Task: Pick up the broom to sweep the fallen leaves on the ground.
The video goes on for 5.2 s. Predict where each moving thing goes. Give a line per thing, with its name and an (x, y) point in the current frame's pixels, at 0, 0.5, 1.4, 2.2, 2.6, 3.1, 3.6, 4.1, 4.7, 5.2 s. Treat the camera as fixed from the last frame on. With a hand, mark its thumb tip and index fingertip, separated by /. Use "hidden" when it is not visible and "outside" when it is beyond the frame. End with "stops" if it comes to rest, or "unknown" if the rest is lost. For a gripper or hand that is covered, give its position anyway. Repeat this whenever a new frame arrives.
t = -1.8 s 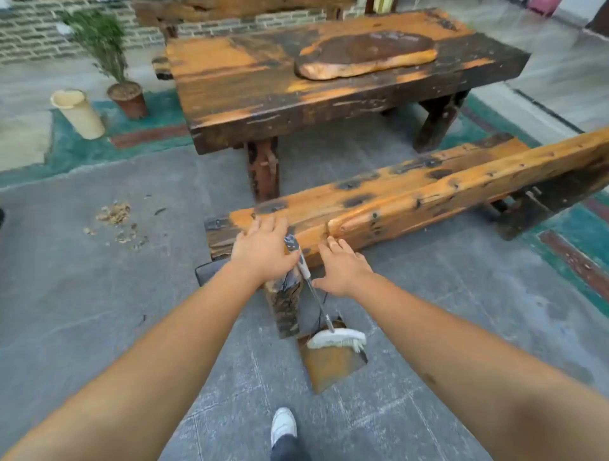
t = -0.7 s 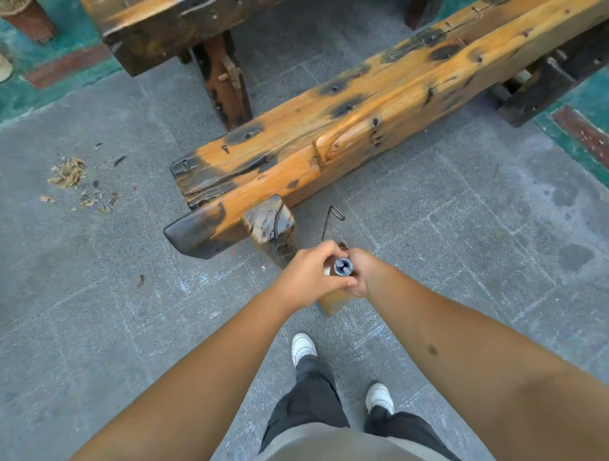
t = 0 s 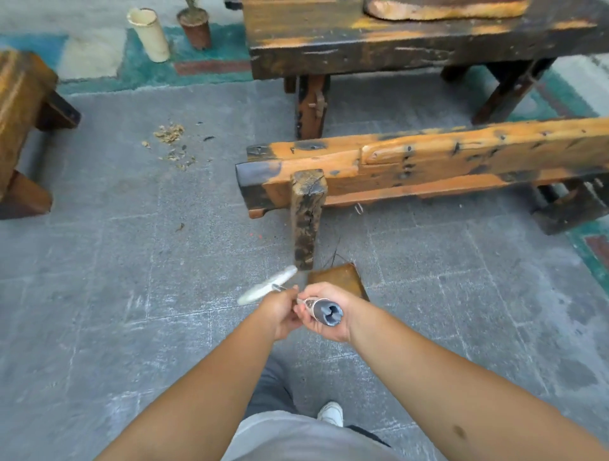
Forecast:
white broom with metal shaft: (297, 298) (119, 220) (79, 46) (123, 63) (126, 92) (107, 121) (97, 123) (129, 90) (130, 92) (103, 126)
pile of dry fallen leaves: (171, 141) (171, 141) (171, 141) (171, 141) (171, 141) (158, 143) (135, 136) (117, 117) (117, 117) (133, 143)
left hand: (300, 292)/(309, 298) (169, 240)/(168, 237) (110, 90)/(106, 84) (139, 90)/(137, 86) (141, 117)/(141, 115) (121, 149)/(122, 147) (115, 153)/(113, 151) (145, 110)/(142, 109) (144, 114)/(143, 114) (123, 149)/(126, 150)
right hand: (298, 299)/(296, 300) (141, 248)/(131, 251) (86, 73)/(88, 68) (119, 80)/(121, 80) (117, 110)/(122, 108) (89, 142)/(98, 140) (74, 145)/(81, 134) (126, 108)/(133, 108) (126, 107)/(123, 104) (99, 143)/(93, 137)

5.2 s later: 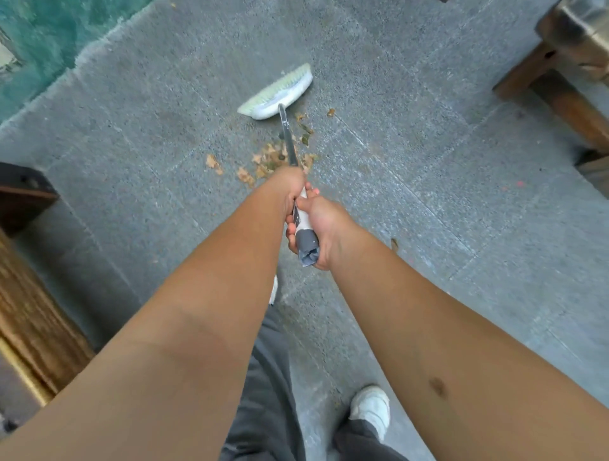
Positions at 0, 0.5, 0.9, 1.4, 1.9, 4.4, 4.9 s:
white broom with metal shaft: (291, 152) (334, 233) (235, 176) (144, 189) (225, 240) hidden (415, 337)
pile of dry fallen leaves: (273, 159) (282, 181) (285, 170) (285, 170) (285, 170) hidden (301, 202)
left hand: (299, 182)/(307, 181) (339, 265)/(351, 267) (255, 213)/(258, 214) (171, 219)/(176, 218) (249, 260)/(262, 256) unknown
right hand: (298, 204)/(292, 200) (341, 304)/(336, 280) (231, 246)/(225, 221) (153, 242)/(154, 218) (246, 295)/(239, 280) unknown

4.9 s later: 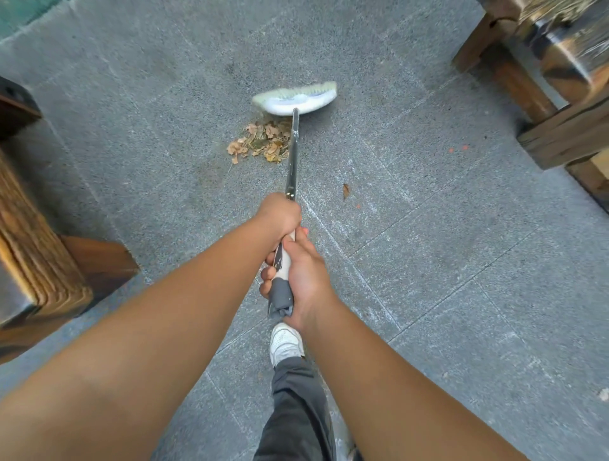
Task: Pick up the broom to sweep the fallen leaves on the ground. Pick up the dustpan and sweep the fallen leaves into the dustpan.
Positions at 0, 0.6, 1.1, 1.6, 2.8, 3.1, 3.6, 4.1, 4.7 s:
white broom with metal shaft: (292, 176) (361, 216) (468, 297) (506, 364) (358, 258) (382, 280) (598, 343) outside hidden
right hand: (281, 237)/(280, 219) (365, 293)/(361, 268) (501, 369)/(483, 341) (550, 445)/(529, 411) (380, 319)/(374, 292) (407, 347)/(396, 318) outside unknown

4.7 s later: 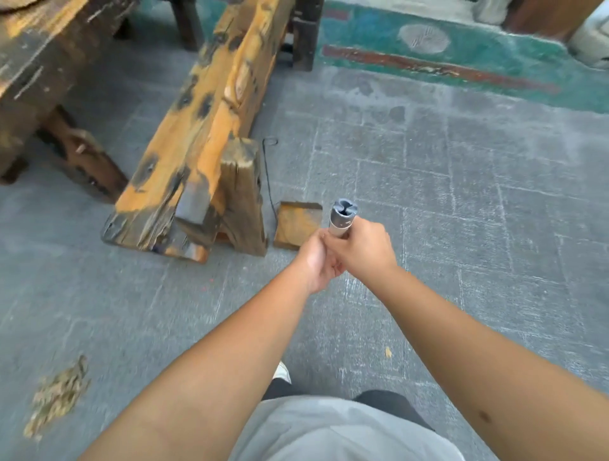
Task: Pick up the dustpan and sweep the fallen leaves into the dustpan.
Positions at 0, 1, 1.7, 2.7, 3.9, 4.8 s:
white broom with metal shaft: (339, 226) (321, 167) (309, 167) (345, 164) (374, 299) outside
rusty metal dustpan with wire handle: (298, 225) (298, 225) (295, 226) (312, 212) (292, 312) outside
left hand: (341, 233)/(350, 235) (328, 171)/(334, 173) (272, 152)/(262, 153) (320, 137)/(311, 142) (312, 331)/(315, 353) outside
right hand: (322, 232)/(342, 239) (327, 160)/(325, 165) (310, 171)/(307, 172) (350, 175)/(350, 177) (411, 297)/(392, 296) (113, 458)/(113, 454)

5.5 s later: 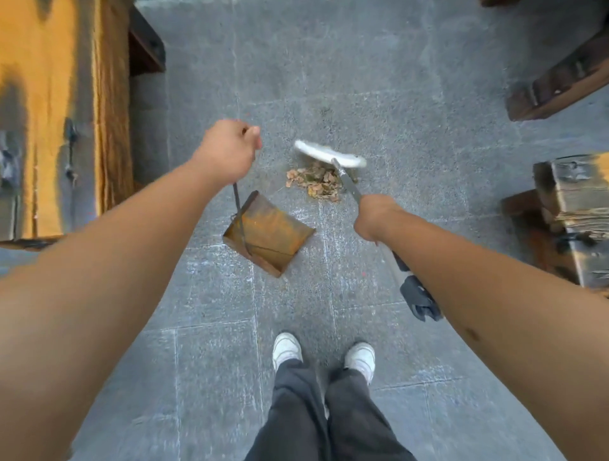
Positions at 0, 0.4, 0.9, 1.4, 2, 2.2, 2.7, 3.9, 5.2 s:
white broom with metal shaft: (356, 193) (342, 198) (340, 214) (319, 255) (328, 267) (340, 239) (336, 245) (295, 271) (301, 288)
rusty metal dustpan with wire handle: (268, 234) (267, 222) (275, 237) (276, 248) (267, 247) (264, 250) (263, 254) (259, 259) (264, 264)
pile of dry fallen leaves: (320, 181) (319, 182) (317, 183) (300, 210) (282, 216) (285, 216) (286, 217) (272, 227) (262, 237)
left hand: (254, 127)/(257, 149) (288, 94)/(282, 114) (284, 97)/(283, 125) (279, 119)/(282, 133) (273, 114)/(279, 139) (263, 124)/(271, 149) (258, 130)/(268, 156) (253, 137)/(263, 161) (259, 137)/(268, 165)
right hand: (365, 220)/(365, 214) (349, 223)/(352, 216) (347, 244)/(349, 230) (328, 281)/(325, 275) (337, 293)/(326, 266) (346, 266)/(343, 241) (337, 272)/(341, 257) (298, 296)/(297, 273) (302, 314)/(302, 289)

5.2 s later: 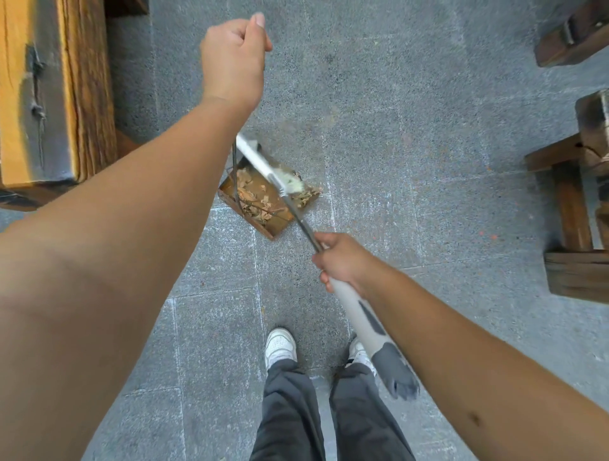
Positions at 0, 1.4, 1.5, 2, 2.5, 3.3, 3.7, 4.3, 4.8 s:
white broom with metal shaft: (310, 235) (310, 247) (305, 254) (325, 230) (319, 204) (307, 231) (283, 269) (305, 247) (304, 206)
rusty metal dustpan with wire handle: (267, 197) (256, 200) (256, 199) (245, 198) (207, 228) (208, 224) (213, 228) (202, 232) (183, 258)
pile of dry fallen leaves: (263, 197) (249, 206) (246, 205) (237, 208) (198, 237) (200, 235) (206, 235) (192, 241) (171, 268)
left hand: (257, 16)/(269, 56) (242, 33)/(253, 67) (242, 36)/(253, 68) (174, 49)/(196, 94) (133, 59)/(151, 103) (182, 56)/(196, 98) (201, 45)/(215, 89) (136, 65)/(150, 110) (112, 99)/(123, 137)
right hand: (313, 263)/(312, 237) (313, 275)/(312, 246) (308, 281)/(306, 253) (329, 261)/(325, 229) (324, 229)/(319, 207) (310, 260)/(308, 230) (290, 298)/(284, 266) (314, 282)/(309, 249) (316, 234)/(307, 212)

